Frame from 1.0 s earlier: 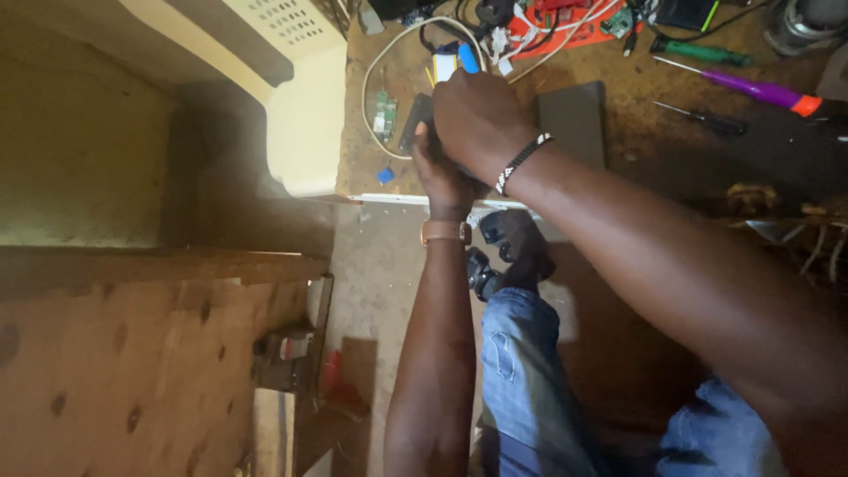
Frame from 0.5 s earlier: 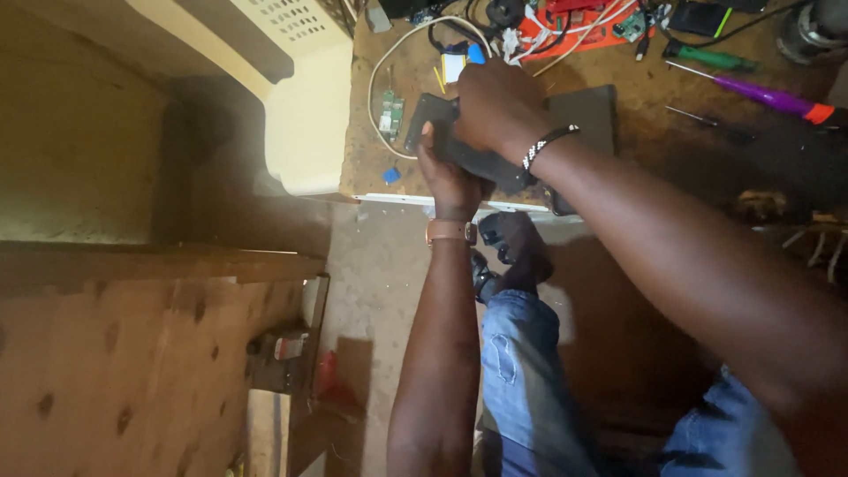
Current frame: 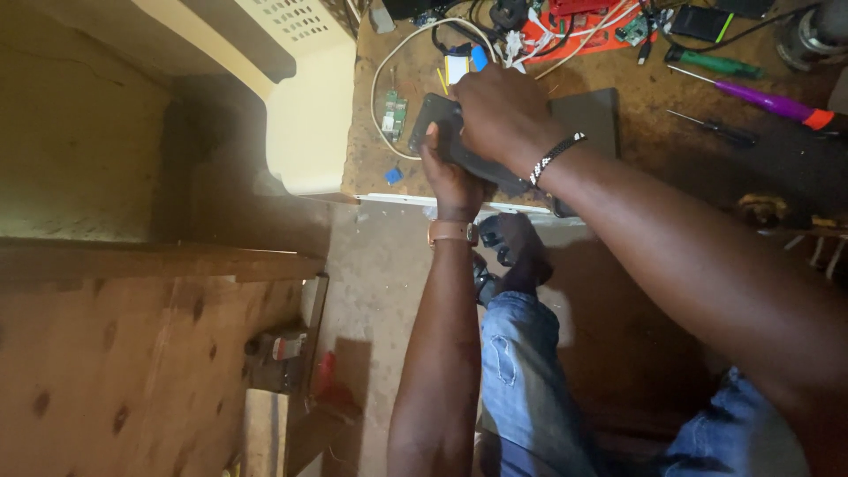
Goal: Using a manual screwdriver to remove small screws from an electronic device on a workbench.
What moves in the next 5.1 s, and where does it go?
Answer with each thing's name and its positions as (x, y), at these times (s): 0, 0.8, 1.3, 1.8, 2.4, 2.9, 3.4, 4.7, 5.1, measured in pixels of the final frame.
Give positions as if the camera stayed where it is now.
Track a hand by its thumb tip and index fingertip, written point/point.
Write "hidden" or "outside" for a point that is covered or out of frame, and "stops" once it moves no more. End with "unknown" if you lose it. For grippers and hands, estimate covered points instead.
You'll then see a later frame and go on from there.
yellow and black screwdriver: hidden hidden (457, 119) (474, 105) (481, 106) (617, 108) hidden (450, 125) (451, 129)
left hand: (433, 126)/(459, 110) (433, 127)/(462, 116) (429, 128)/(460, 114) (427, 127)/(458, 113) (426, 126)/(464, 112) (410, 123)/(472, 108) (382, 141)/(471, 100) (384, 143)/(433, 102) (385, 142)/(436, 100)
right hand: (479, 121)/(464, 108) (469, 126)/(462, 97) (478, 125)/(465, 116) (467, 119)/(451, 97) (481, 123)/(476, 101) (579, 123)/(609, 125) unknown

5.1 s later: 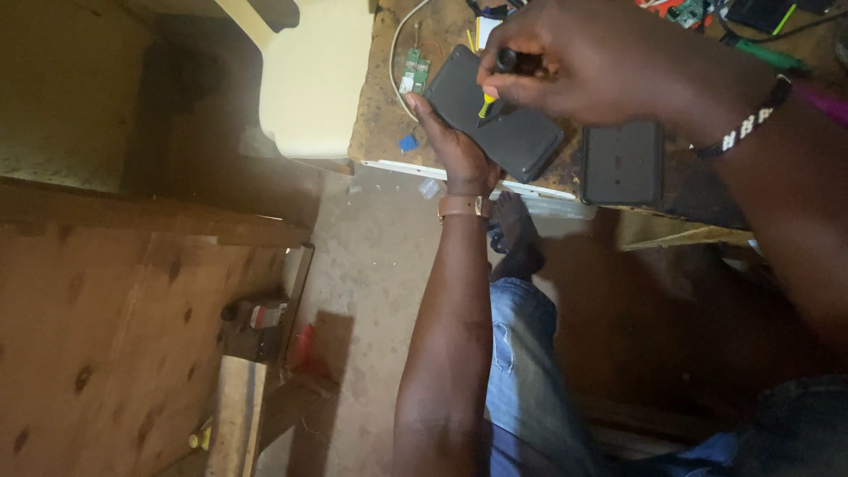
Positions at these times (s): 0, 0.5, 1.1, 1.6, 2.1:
dark gray handheld electronic device: (493, 115) (481, 116) (473, 121) (479, 118) (481, 117)
yellow and black screwdriver: (494, 87) (483, 111) (479, 114) (475, 117) (481, 113)
left hand: (409, 99)/(469, 59) (408, 95)/(458, 67) (409, 98)/(450, 87) (407, 98)/(454, 69) (407, 100)/(453, 72)
right hand: (489, 88)/(489, 84) (466, 83)/(499, 97) (488, 113)/(451, 91) (482, 88)/(474, 91) (490, 83)/(481, 84)

